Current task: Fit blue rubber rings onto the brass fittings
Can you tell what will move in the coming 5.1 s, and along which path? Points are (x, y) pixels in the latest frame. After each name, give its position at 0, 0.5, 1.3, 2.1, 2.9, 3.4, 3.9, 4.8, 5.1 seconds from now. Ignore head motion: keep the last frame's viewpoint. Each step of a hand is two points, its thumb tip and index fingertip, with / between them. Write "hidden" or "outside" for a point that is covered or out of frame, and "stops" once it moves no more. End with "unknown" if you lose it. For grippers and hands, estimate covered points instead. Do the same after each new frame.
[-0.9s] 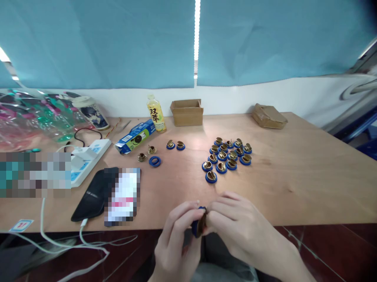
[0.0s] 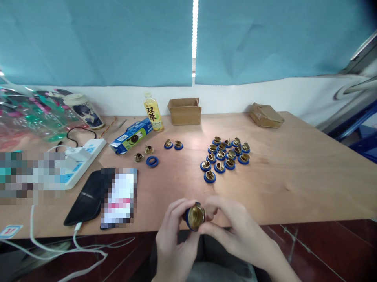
brass fitting with blue ring: (195, 216) (195, 206) (201, 201) (202, 182) stops
blue rubber ring: (152, 161) (152, 161) (152, 161) (152, 161) (164, 164) (155, 154) (147, 146) (142, 145) (142, 146)
left hand: (195, 219)/(193, 207) (190, 215)/(195, 198) (200, 205)/(201, 196) (193, 184)/(191, 173) (167, 165)/(163, 159) (159, 157)/(156, 148) (151, 145)/(148, 142) (146, 147)/(139, 141) (146, 148)/(141, 145)
right hand: (199, 224)/(204, 219) (197, 216)/(193, 219) (208, 195)/(206, 204) (213, 198)/(210, 205) (211, 202)/(208, 209) (210, 202)/(207, 209) stops

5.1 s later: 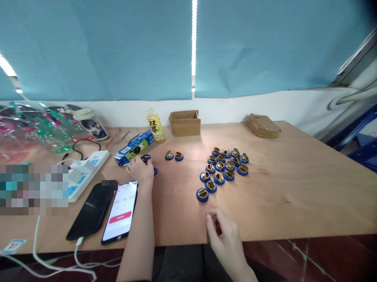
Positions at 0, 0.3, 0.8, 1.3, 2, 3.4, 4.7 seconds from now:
blue rubber ring: (145, 158) (146, 159) (148, 158) (171, 158) (207, 220) (198, 218) (200, 217)
brass fitting: (145, 160) (146, 161) (147, 160) (170, 159) (207, 221) (198, 218) (200, 218)
left hand: (149, 160)/(144, 156) (150, 157)/(145, 157) (152, 156)/(148, 156) (173, 161)/(166, 154) (198, 220)/(200, 210) (196, 220)/(195, 208) (196, 214)/(198, 215)
right hand: (209, 217)/(206, 224) (210, 217)/(206, 224) (210, 217)/(206, 224) (212, 215)/(209, 220) (215, 216)/(205, 214) (201, 216)/(199, 208) (205, 209)/(200, 211)

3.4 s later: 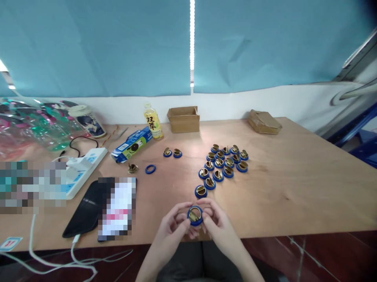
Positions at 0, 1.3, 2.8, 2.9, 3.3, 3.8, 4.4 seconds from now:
blue rubber ring: (195, 215) (197, 215) (186, 210) (178, 207) (183, 210) stops
brass fitting: (195, 215) (197, 216) (186, 209) (178, 207) (182, 209) stops
left hand: (193, 217)/(193, 205) (193, 212)/(196, 212) (190, 216)/(186, 202) (183, 213)/(177, 199) (187, 220)/(183, 195) (150, 171)/(153, 169) (152, 166)/(152, 167)
right hand: (199, 213)/(196, 206) (203, 207)/(198, 209) (199, 213)/(192, 205) (195, 211)/(190, 205) (191, 206)/(185, 204) (191, 206)/(186, 206) (191, 207)/(186, 208)

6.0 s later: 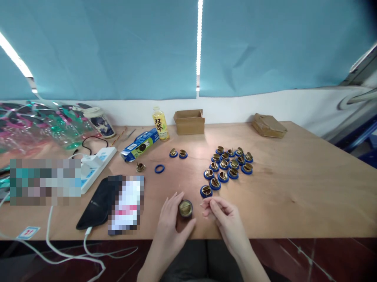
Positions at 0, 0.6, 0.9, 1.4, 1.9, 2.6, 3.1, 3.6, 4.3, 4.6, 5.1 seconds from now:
blue rubber ring: (186, 209) (189, 214) (199, 223) (205, 229) (204, 233) (199, 244) (190, 246) (190, 249) (199, 231) (198, 225) (203, 217)
brass fitting: (186, 208) (190, 213) (198, 223) (203, 229) (205, 232) (203, 241) (196, 247) (196, 250) (200, 232) (199, 228) (195, 220)
left hand: (188, 215)/(184, 195) (193, 216)/(191, 201) (205, 232)/(203, 205) (210, 239)/(208, 215) (200, 238)/(210, 219) (209, 257)/(201, 238) (196, 260)/(191, 251) (199, 265)/(193, 258) (206, 241)/(191, 236) (205, 238)/(195, 233) (203, 232)/(207, 221)
right hand: (209, 201)/(204, 202) (221, 213)/(218, 225) (215, 211)/(214, 226) (211, 223)/(216, 231) (205, 250)/(219, 241) (198, 256)/(217, 262) (197, 250)/(196, 257) (199, 251)/(197, 255) (205, 242)/(206, 233) (201, 233)/(203, 230) (208, 227)/(207, 239)

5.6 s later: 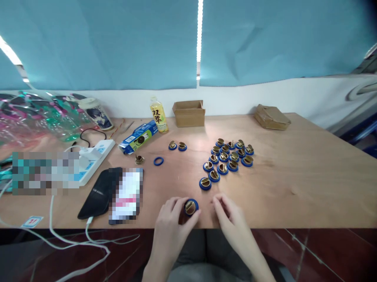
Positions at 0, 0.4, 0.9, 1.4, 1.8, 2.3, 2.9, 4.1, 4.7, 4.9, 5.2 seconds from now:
blue rubber ring: (191, 208) (188, 204) (195, 176) stops
brass fitting: (191, 207) (188, 202) (195, 174) stops
blue rubber ring: (158, 161) (158, 161) (158, 161) (158, 161) (158, 161) (158, 161) (157, 164) (212, 190) (196, 194) stops
brass fitting: (140, 160) (140, 160) (140, 160) (148, 154) (155, 150) (166, 189) (164, 212) (180, 190) (190, 194) (193, 194) (196, 197)
left hand: (194, 211)/(190, 201) (193, 207)/(185, 194) (194, 181)/(188, 166) (147, 157)/(144, 150) (150, 147)/(155, 147) (163, 188)/(169, 182) (161, 198)/(165, 194) (189, 193)/(180, 181) (200, 203)/(196, 185) (199, 201)/(197, 185) (195, 207)/(196, 187)
right hand: (213, 200)/(212, 210) (211, 202)/(211, 213) (210, 202)/(210, 214) (209, 202)/(208, 213) (209, 202)/(209, 214) (176, 187)/(173, 185) (156, 171)/(157, 164) (213, 192)/(209, 191) (198, 208)/(196, 193) (198, 207)/(196, 187) (198, 206)/(194, 188)

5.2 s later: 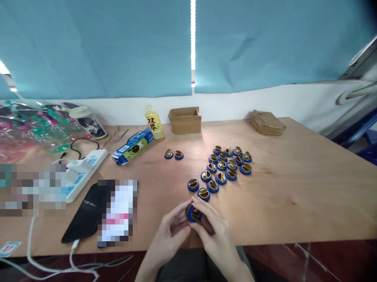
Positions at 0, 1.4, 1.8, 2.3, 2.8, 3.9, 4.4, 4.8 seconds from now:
blue rubber ring: (195, 214) (191, 212) (191, 212) (197, 211) (199, 217) (199, 217) (198, 219) (198, 222)
brass fitting: (194, 214) (190, 213) (191, 212) (197, 212) (199, 219) (199, 217) (198, 221) (198, 222)
left hand: (194, 224)/(194, 201) (185, 213)/(191, 200) (185, 212)/(191, 201) (191, 213)/(194, 199) (194, 215)/(199, 211) (198, 224)/(200, 212) (198, 225)/(197, 216) (196, 220)/(198, 218)
right hand: (197, 222)/(191, 203) (195, 225)/(195, 202) (201, 215)/(196, 203) (206, 212)/(199, 202) (206, 213)/(200, 209) (203, 220)/(201, 203) (202, 227)/(200, 211) (202, 226)/(198, 213)

